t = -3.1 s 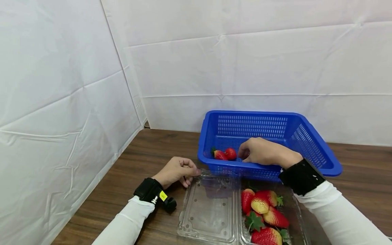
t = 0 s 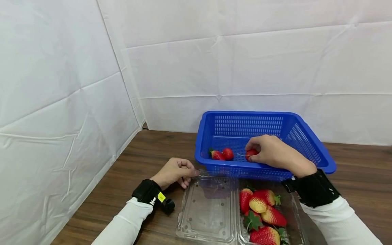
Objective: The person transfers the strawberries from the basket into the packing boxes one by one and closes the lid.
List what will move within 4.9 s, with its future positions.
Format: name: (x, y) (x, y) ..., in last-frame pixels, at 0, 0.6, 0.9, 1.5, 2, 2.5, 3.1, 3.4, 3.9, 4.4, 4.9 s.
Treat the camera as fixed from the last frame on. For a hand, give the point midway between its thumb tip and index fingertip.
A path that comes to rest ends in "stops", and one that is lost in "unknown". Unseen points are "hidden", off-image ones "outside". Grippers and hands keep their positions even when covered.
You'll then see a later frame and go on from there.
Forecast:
red strawberry with long thin stem: (251, 154) (259, 151) (262, 151) (268, 152) (268, 160) (261, 169) (254, 187) (253, 195) (250, 208) (248, 215) (247, 218)
right hand: (247, 155) (255, 152) (257, 152) (262, 154) (261, 164) (253, 175) (248, 193) (248, 202) (249, 216) (247, 222) (248, 225)

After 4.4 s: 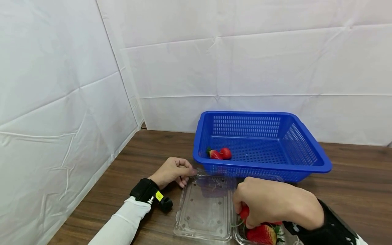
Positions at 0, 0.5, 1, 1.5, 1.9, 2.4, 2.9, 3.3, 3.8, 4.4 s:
red strawberry with long thin stem: (245, 213) (244, 216) (243, 218) (246, 225) (249, 231) stops
right hand: (244, 220) (245, 223) (245, 224) (245, 223) (243, 221) (237, 209) (230, 191) (227, 175) (229, 157) unknown

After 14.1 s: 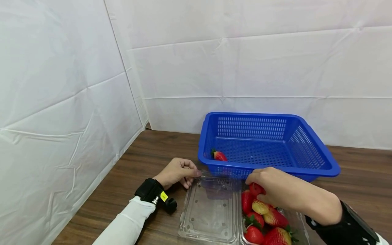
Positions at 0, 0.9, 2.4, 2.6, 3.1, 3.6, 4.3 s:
right hand: (251, 191) (248, 191) (244, 182) (241, 177) (238, 164) (235, 158) unknown

